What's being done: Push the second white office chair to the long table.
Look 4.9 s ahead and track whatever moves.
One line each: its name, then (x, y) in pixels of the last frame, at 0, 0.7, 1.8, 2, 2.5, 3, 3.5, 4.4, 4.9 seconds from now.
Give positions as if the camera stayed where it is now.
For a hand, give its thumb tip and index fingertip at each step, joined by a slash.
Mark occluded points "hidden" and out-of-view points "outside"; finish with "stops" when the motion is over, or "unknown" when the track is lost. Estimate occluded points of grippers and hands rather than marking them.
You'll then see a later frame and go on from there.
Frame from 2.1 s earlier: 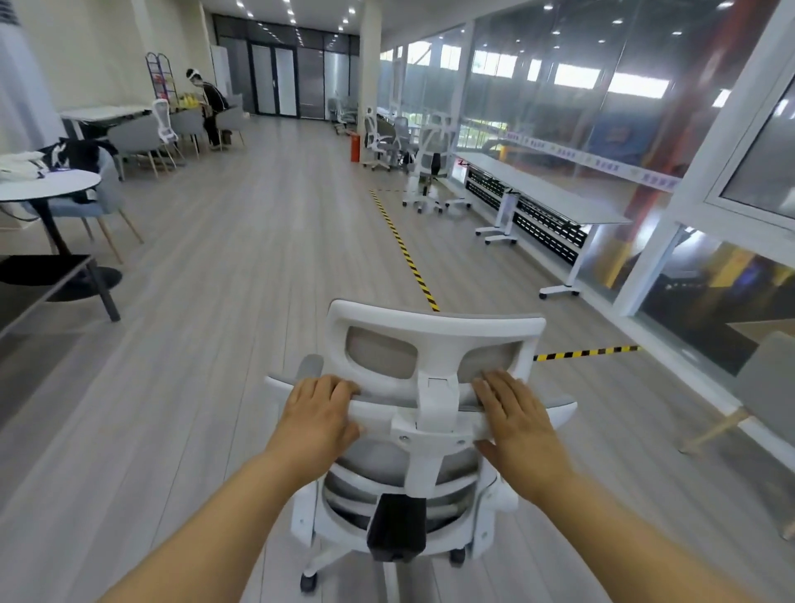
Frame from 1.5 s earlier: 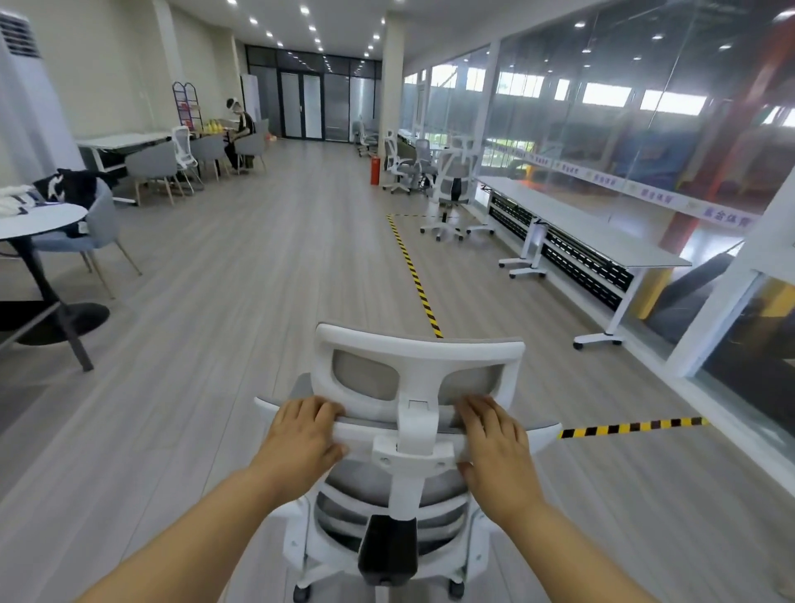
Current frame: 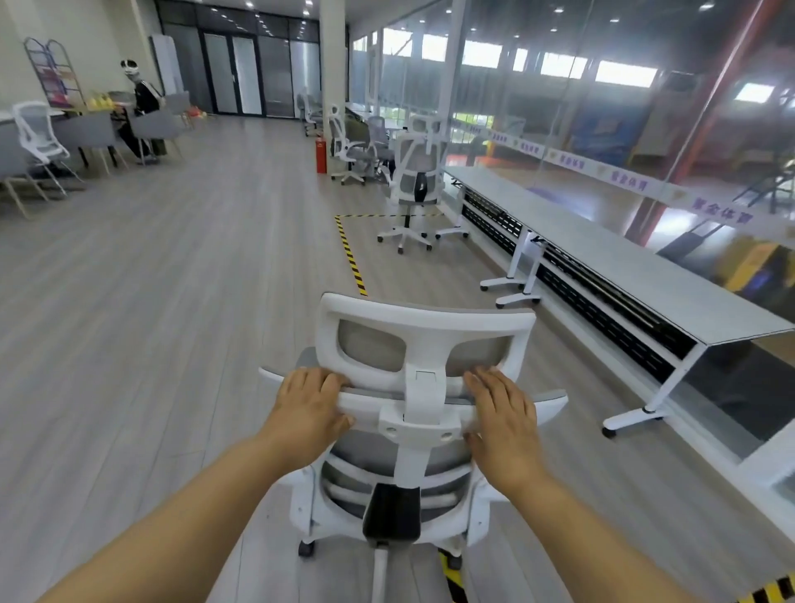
white mesh office chair: (407, 441) (419, 258) (452, 184) (453, 179) (465, 166) (466, 159) (460, 151) (465, 147) (465, 147)
left hand: (349, 420)/(341, 390) (395, 254)/(393, 243) (437, 185)/(435, 182) (441, 180)/(437, 177) (451, 169)/(449, 165) (453, 163)/(451, 158) (450, 159)/(449, 154) stops
right hand: (472, 445)/(470, 380) (461, 279)/(460, 243) (478, 202)/(473, 181) (480, 194)/(475, 175) (481, 181)/(479, 168) (477, 166)/(477, 157) (472, 156)/(471, 147) stops

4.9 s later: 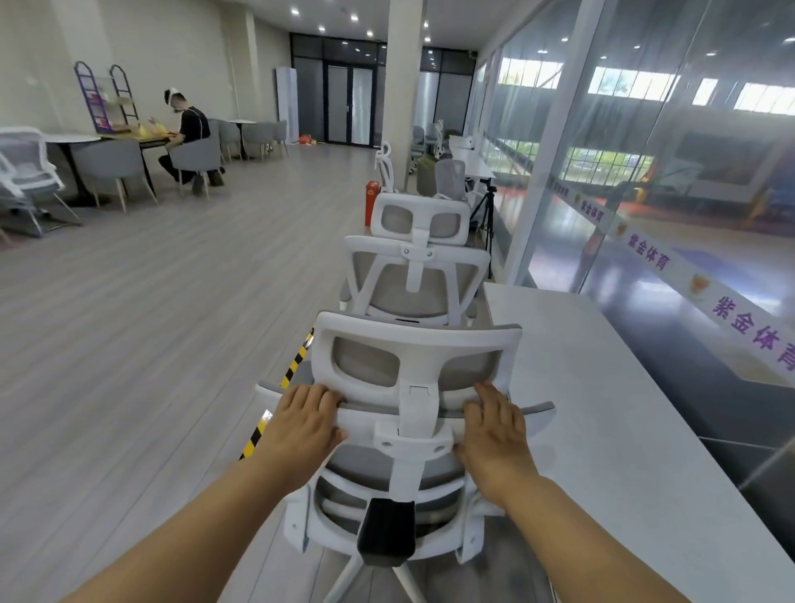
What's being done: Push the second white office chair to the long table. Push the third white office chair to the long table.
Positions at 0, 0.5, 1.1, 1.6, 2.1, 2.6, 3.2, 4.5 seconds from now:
white mesh office chair: (397, 458) (405, 455) (393, 457) (235, 482) hidden hidden hidden hidden
left hand: (344, 433)/(335, 410) (352, 443)/(345, 414) (320, 450)/(320, 403) outside unknown
right hand: (456, 429)/(462, 394) (462, 429)/(471, 392) (395, 424)/(394, 423) outside unknown

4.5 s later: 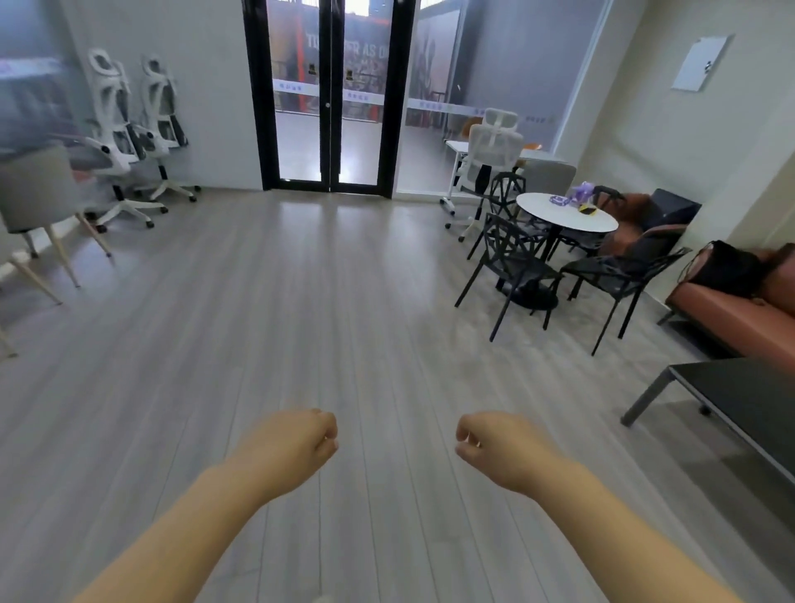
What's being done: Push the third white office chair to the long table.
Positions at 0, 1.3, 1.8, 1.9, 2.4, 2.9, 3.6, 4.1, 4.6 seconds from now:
left hand: (340, 431)/(334, 433) (383, 182)/(379, 186) (378, 153)/(375, 157) (383, 151)/(380, 155) (415, 140)/(414, 143) (431, 134)/(430, 137) (456, 126)/(456, 129) (477, 125)/(479, 123) (476, 131)/(481, 127)
right hand: (455, 437)/(457, 432) (417, 187)/(418, 191) (405, 162)/(406, 166) (409, 160)/(410, 164) (436, 150)/(436, 153) (449, 141)/(450, 144) (476, 133)/(477, 136) (494, 126)/(496, 126) (488, 125)/(495, 127)

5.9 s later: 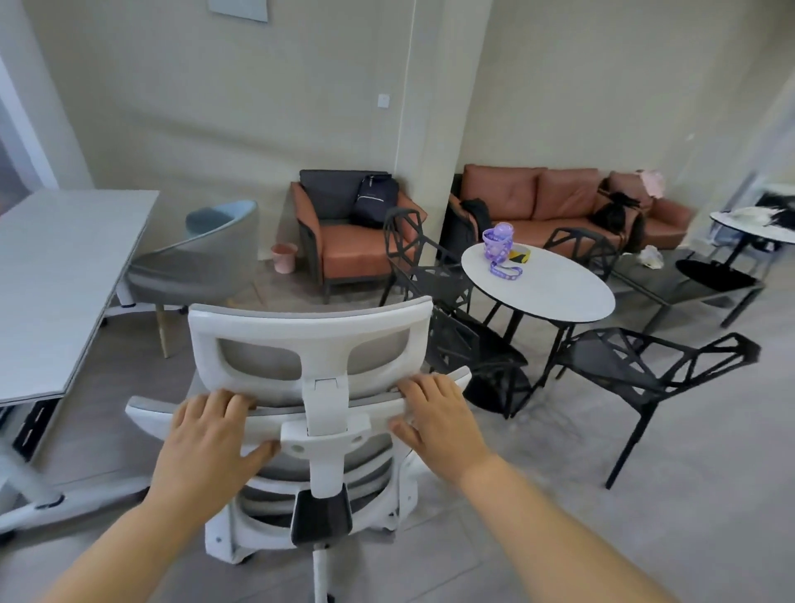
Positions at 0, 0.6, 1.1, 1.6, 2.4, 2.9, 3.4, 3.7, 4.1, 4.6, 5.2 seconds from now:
white mesh office chair: (317, 448) (303, 563) outside outside outside outside outside outside outside outside outside
left hand: (268, 458)/(245, 419) outside outside unknown
right hand: (390, 417)/(400, 392) outside outside unknown

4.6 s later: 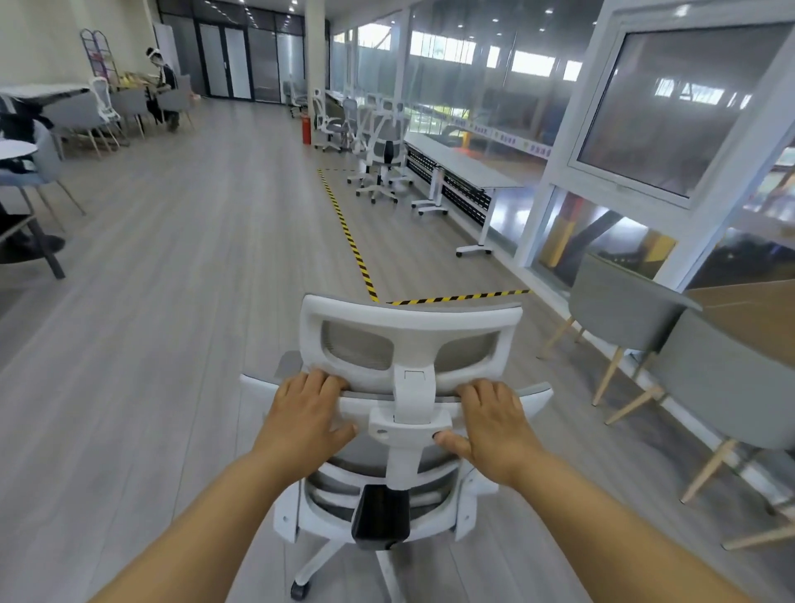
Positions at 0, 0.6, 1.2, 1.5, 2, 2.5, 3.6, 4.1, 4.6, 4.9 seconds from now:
white mesh office chair: (395, 441) (443, 265) (419, 203) (408, 184) (407, 161) (399, 150) (405, 132) (402, 126) (402, 122) (406, 118)
left hand: (358, 424)/(347, 390) (412, 275)/(404, 260) (404, 211)/(396, 207) (393, 196)/(387, 190) (391, 170)/(387, 165) (388, 155)/(385, 150) (398, 136)/(395, 133) (397, 131)/(395, 128) stops
right hand: (433, 429)/(453, 394) (461, 265)/(463, 259) (433, 204)/(438, 204) (420, 187)/(425, 187) (414, 164)/(416, 165) (405, 155)/(410, 151) (411, 136)/(414, 134) (408, 125)/(412, 129) (407, 123)/(410, 124) (409, 121)/(409, 121)

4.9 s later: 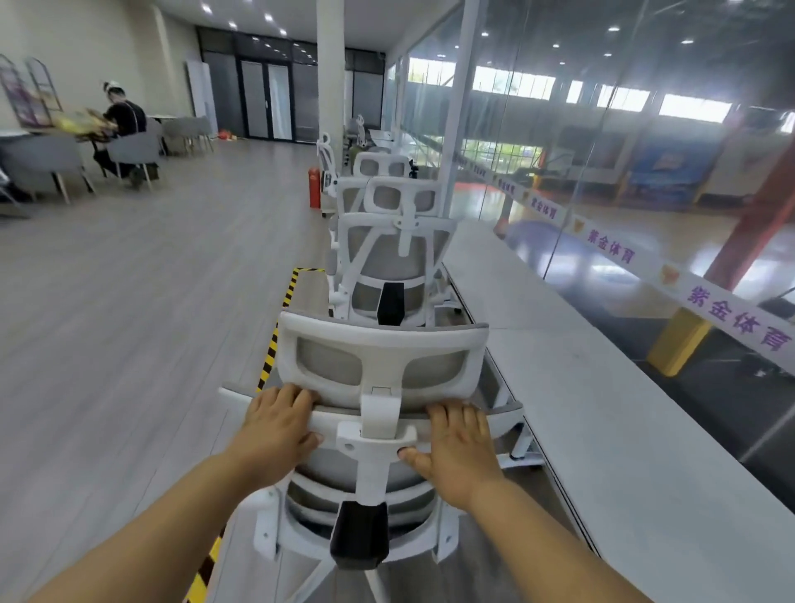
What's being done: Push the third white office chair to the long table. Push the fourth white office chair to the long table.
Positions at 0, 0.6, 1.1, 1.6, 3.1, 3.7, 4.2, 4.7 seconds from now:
white mesh office chair: (370, 458) (394, 333) (396, 307) (416, 295) (384, 376) hidden hidden hidden
left hand: (322, 432)/(317, 403) (364, 340)/(360, 321) (379, 311)/(374, 298) (386, 314)/(382, 296) outside unknown
right hand: (405, 450)/(424, 395) (424, 333)/(436, 315) (425, 310)/(439, 293) (438, 298)/(446, 287) outside/(138, 579) unknown

